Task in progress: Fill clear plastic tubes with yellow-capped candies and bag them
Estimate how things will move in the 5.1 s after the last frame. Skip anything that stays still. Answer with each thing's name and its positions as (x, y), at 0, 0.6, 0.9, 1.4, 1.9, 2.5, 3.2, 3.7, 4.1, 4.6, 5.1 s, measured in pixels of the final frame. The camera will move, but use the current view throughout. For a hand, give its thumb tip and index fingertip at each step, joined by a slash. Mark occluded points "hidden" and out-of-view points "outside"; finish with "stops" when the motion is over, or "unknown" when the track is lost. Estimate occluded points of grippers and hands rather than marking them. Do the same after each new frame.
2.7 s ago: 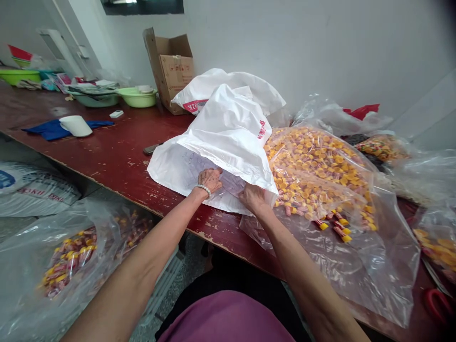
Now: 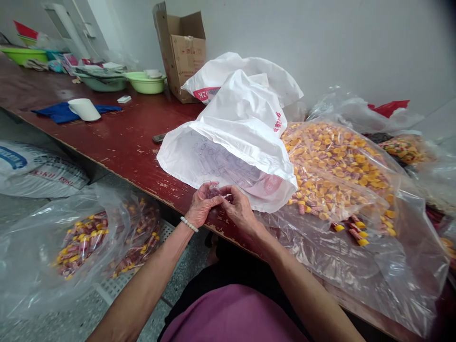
bunch of clear plastic tubes: (216, 195) (210, 195) (213, 199) (207, 193) (216, 199) (210, 197) (221, 202) (231, 204) (246, 210) stops
left hand: (223, 198)/(217, 185) (222, 203)/(217, 195) (224, 210)/(219, 193) (220, 202)/(214, 189) (229, 207)/(222, 190) (224, 203)/(216, 190) (230, 210)/(224, 195) (243, 214)/(237, 196) (252, 220)/(251, 201) (254, 219)/(249, 200) (256, 221)/(251, 196)
right hand: (220, 199)/(219, 194) (234, 199)/(227, 190) (227, 203)/(219, 188) (250, 184)/(247, 180) (232, 203)/(225, 196) (238, 189)/(240, 179) (234, 207)/(229, 196) (239, 223)/(239, 197) (252, 229)/(263, 196) (246, 226)/(259, 196) (255, 220)/(257, 196)

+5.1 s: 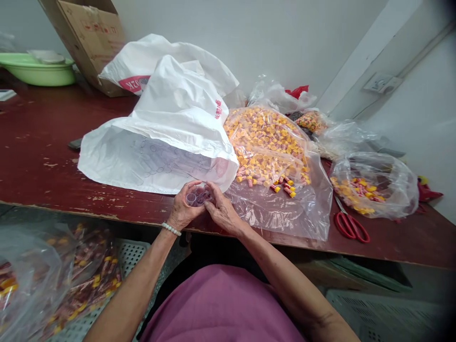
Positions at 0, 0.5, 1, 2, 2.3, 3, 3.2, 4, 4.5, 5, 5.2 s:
bunch of clear plastic tubes: (199, 196) (193, 195) (196, 197) (205, 204) stops
yellow-capped pink candy: hidden hidden hidden (272, 199) (256, 199) (216, 198) (213, 200) stops
yellow-capped pink candy: hidden hidden hidden hidden hidden hidden hidden (289, 189) (215, 193) stops
left hand: (209, 204)/(201, 183) (209, 203)/(198, 185) (209, 204)/(201, 188) (211, 211)/(210, 194) stops
right hand: (208, 203)/(205, 182) (208, 206)/(211, 179) (291, 193)/(288, 190) (271, 197)/(270, 197) (223, 203)/(219, 202) (231, 210)/(219, 193) (225, 216)/(212, 197) (279, 185)/(278, 182) (222, 191)/(218, 182) (250, 191)/(242, 186) (280, 184)/(279, 181)

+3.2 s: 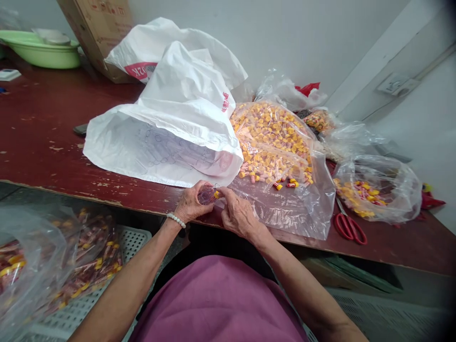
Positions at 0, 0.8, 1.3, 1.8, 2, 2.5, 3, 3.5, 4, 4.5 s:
yellow-capped pink candy: hidden (292, 188) (218, 187) stops
right hand: (227, 210)/(216, 190) (283, 183)/(281, 180) (226, 185)/(222, 176) (254, 187)/(246, 182) (283, 182)/(283, 180) (259, 189)/(254, 183) (227, 190)/(217, 186) (286, 187)/(280, 181) (290, 187)/(290, 184) (281, 191)/(279, 187)

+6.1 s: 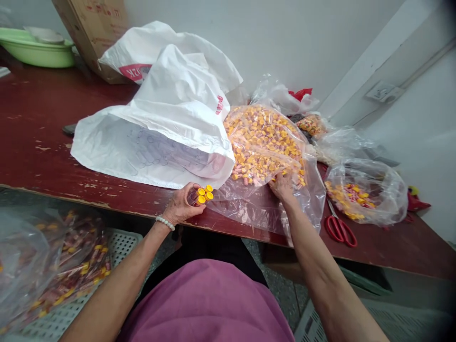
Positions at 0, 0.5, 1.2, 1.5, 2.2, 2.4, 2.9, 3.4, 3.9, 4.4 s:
bunch of clear plastic tubes: (198, 196) (198, 197) (197, 196) (198, 195) (198, 194) (197, 195) (196, 193) (191, 194) (188, 191) (185, 200)
yellow-capped pink candy: hidden (282, 184) (196, 188) (197, 187) (198, 186) (197, 187) hidden hidden hidden hidden
yellow-capped pink candy: hidden hidden hidden hidden (254, 196) (213, 195) hidden hidden hidden hidden
left hand: (204, 205)/(200, 191) (203, 206)/(201, 191) (204, 204)/(198, 194) (204, 205)/(198, 196) (204, 205)/(197, 197) (204, 205)/(198, 196) (204, 204)/(196, 197) (202, 205)/(199, 191) (199, 201)/(197, 191) (194, 203)/(193, 196)
right hand: (268, 178)/(272, 176) (275, 185)/(279, 177) (213, 194)/(198, 184) (236, 188)/(226, 179) (247, 200)/(248, 191) (206, 200)/(208, 190) (192, 208)/(192, 197) (189, 222)/(192, 183) (190, 210)/(185, 178) (188, 219)/(190, 182)

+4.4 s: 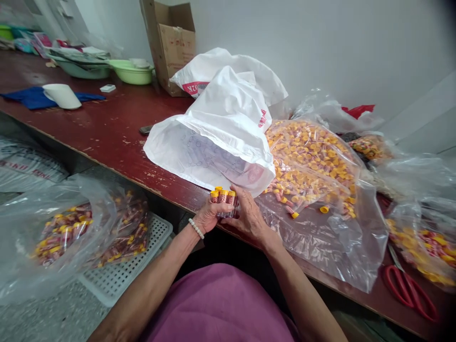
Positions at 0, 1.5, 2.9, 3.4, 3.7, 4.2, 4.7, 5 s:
bunch of clear plastic tubes: (224, 202) (211, 216) (146, 217) hidden hidden hidden hidden hidden
left hand: (233, 207)/(233, 200) (225, 227)/(225, 217) (144, 217)/(157, 207) unknown
right hand: (223, 221)/(233, 187) (211, 234)/(203, 208) (161, 239)/(167, 195) (203, 231)/(197, 219) (212, 202)/(207, 193) (232, 173)/(229, 168) (233, 181)/(231, 171) (217, 183)/(217, 170)

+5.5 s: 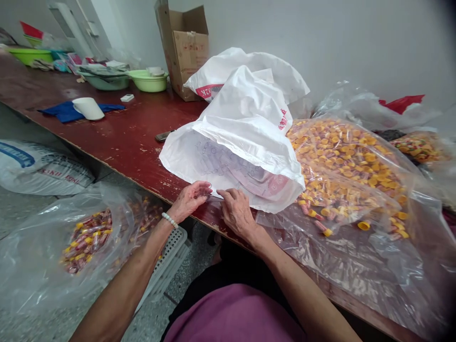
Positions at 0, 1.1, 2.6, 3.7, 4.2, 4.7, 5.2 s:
bunch of clear plastic tubes: (207, 191) (222, 206) (193, 192) (243, 215) (250, 224) (247, 223) (243, 222)
yellow-capped pink candy: hidden hidden hidden (330, 223) (344, 244) (264, 225) (257, 222)
left hand: (209, 199)/(211, 186) (219, 203)/(219, 198) (208, 194)/(200, 186) (260, 227)/(252, 208) (263, 235)/(261, 218) (258, 234)/(254, 217) (256, 231)/(250, 214)
right hand: (226, 202)/(218, 191) (232, 209)/(224, 201) (230, 185)/(232, 181) (327, 227)/(324, 225) (335, 244)/(333, 231) (273, 231)/(269, 216) (322, 245)/(310, 235)

